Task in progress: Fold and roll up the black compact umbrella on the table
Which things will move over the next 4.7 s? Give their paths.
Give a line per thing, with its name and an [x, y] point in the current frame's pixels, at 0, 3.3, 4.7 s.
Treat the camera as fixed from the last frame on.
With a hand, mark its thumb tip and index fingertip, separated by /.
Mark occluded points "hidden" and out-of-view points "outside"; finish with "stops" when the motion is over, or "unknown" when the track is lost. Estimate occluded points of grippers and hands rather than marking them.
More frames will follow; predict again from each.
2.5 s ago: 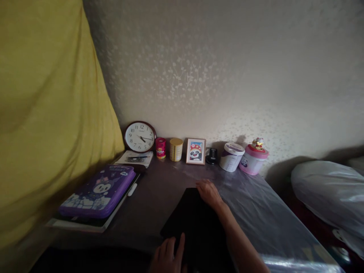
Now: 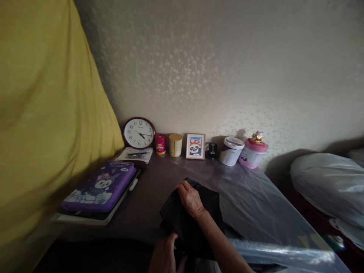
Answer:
right hand: [179, 189]/[175, 189] [192, 185]/[189, 183] [209, 197]/[205, 196]

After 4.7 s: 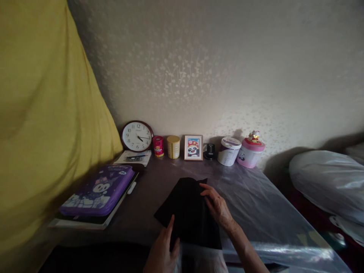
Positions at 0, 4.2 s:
right hand: [206, 197]/[202, 197] [219, 214]/[212, 209]

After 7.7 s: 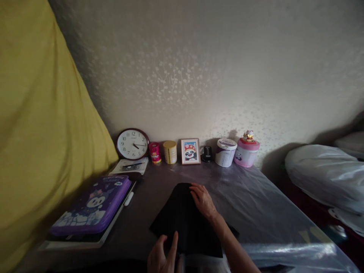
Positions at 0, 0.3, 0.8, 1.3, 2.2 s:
left hand: [172, 253]/[177, 234] [177, 253]/[177, 234] [179, 253]/[177, 233] [184, 251]/[178, 232] [173, 233]/[175, 233]
right hand: [193, 192]/[188, 189] [214, 200]/[209, 199] [213, 208]/[212, 203] [206, 207]/[204, 206] [187, 196]/[186, 191]

